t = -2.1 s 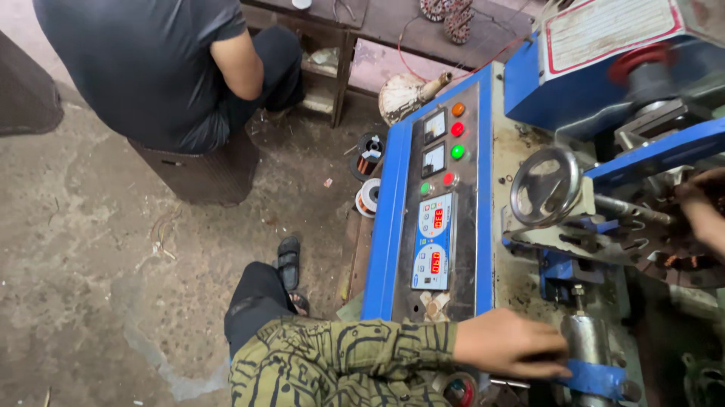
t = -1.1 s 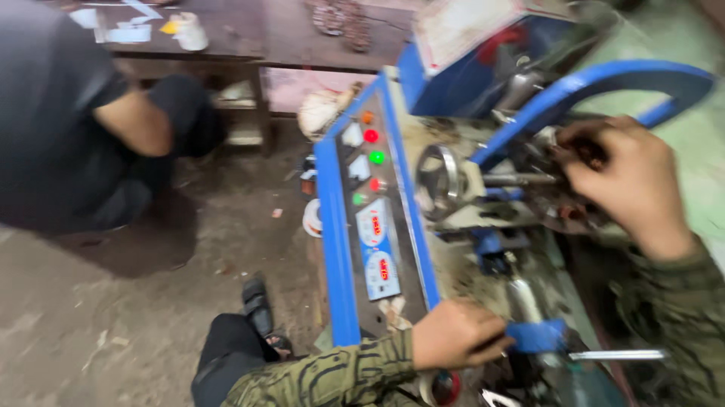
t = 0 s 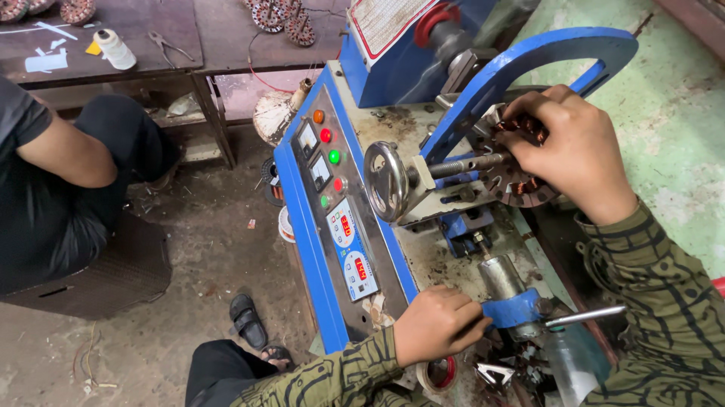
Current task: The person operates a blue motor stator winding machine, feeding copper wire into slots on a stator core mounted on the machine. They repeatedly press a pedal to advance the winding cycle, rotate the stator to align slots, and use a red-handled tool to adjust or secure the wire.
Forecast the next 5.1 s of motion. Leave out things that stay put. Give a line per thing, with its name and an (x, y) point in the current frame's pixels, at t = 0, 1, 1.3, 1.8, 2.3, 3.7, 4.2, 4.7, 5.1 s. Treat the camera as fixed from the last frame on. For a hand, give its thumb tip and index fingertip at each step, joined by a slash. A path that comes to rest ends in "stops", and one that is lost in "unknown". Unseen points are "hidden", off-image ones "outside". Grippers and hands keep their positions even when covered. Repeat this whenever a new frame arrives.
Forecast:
left hand: (486, 325)/(468, 320) (484, 330)/(471, 321) (482, 331)/(475, 319) (485, 331)/(470, 322) (483, 330)/(469, 321) (482, 330)/(470, 323) (480, 333)/(474, 322) stops

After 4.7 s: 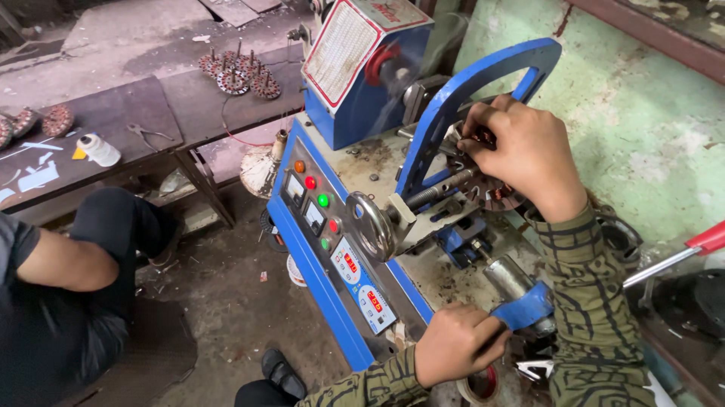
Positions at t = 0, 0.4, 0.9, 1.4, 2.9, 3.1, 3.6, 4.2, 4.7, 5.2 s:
left hand: (505, 341)/(493, 332) (506, 341)/(493, 332) (507, 340)/(493, 332) (505, 340)/(496, 328) (504, 339)/(497, 327) (505, 338)/(496, 328) (505, 338)/(493, 332) (505, 338)/(493, 332) (469, 318)/(458, 320) (401, 197)/(395, 192)

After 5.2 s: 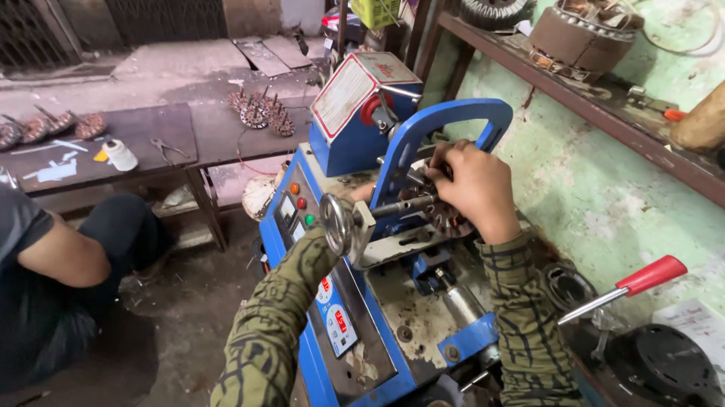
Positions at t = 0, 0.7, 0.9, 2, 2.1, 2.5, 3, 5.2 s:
red-handled metal lever: (612, 296) (612, 296) (612, 296) hidden hidden outside (590, 322) (533, 315)
left hand: (378, 227)/(374, 223) (419, 213)/(432, 196) (448, 267)/(432, 229) (487, 260)/(438, 187) (486, 263)/(440, 187) (483, 262)/(447, 194) (472, 249)/(454, 209) unknown
right hand: (429, 174)/(438, 167) (471, 171)/(481, 163) (602, 222)/(603, 219) (525, 365)/(518, 355) (528, 364)/(520, 356) (544, 365)/(537, 358) (585, 324)/(576, 317) (442, 176)/(441, 164)

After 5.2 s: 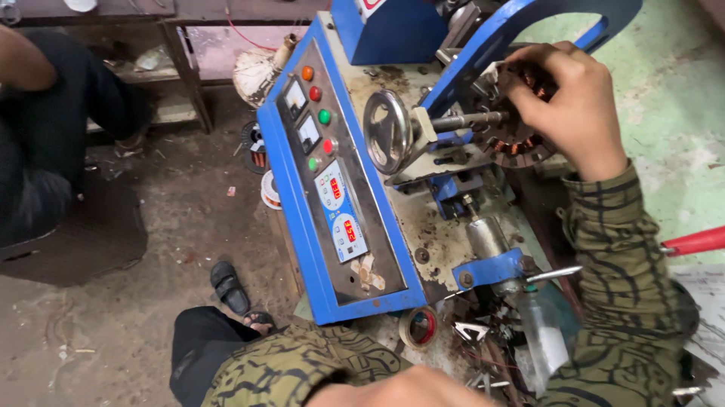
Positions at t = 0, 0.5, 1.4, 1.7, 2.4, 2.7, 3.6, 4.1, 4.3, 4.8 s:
stator core with copper windings: (520, 119) (518, 115) (523, 117) (524, 119) (536, 111) (522, 113) (518, 116) stops
right hand: (512, 83)/(515, 66) (508, 81)/(513, 71) (528, 91)/(527, 81) (524, 96)/(527, 87) (525, 81)/(531, 71) (521, 85)/(523, 68) (521, 67)/(514, 62) (532, 56)/(512, 67) (530, 57)/(512, 67) (534, 51)/(513, 66)

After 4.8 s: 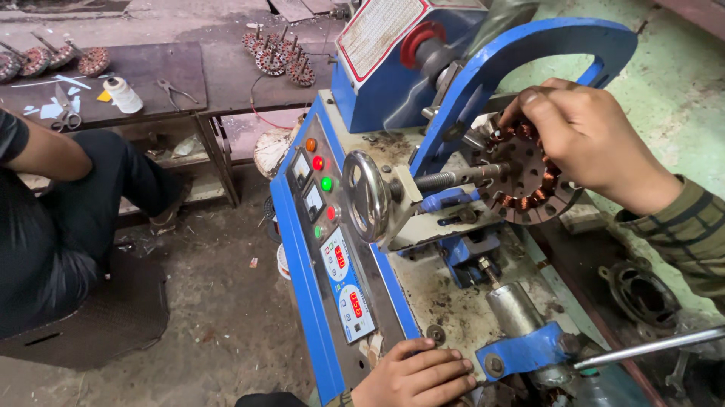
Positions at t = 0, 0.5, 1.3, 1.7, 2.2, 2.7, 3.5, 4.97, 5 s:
left hand: (456, 390)/(471, 377) (466, 395)/(473, 377) (458, 397)/(467, 377) (459, 394)/(468, 375) (452, 389)/(468, 378) (456, 393)/(467, 380) (456, 401)/(464, 382) (449, 406)/(463, 383) (449, 406)/(463, 383)
right hand: (531, 101)/(512, 119) (527, 105)/(512, 117) (516, 106)/(510, 113) (522, 106)/(514, 115) (548, 125)/(539, 116) (532, 121)/(533, 119) (569, 190)/(514, 129) (580, 196)/(530, 102) (581, 196)/(531, 102)

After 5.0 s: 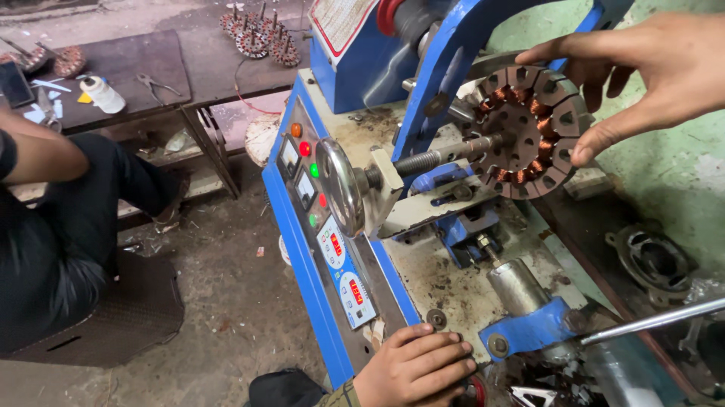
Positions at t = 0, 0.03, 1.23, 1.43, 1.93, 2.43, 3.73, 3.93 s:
right hand: (583, 159)/(524, 59) (584, 159)/(525, 59) (592, 136)/(549, 67) (593, 135)/(555, 68) (585, 130)/(556, 61) stops

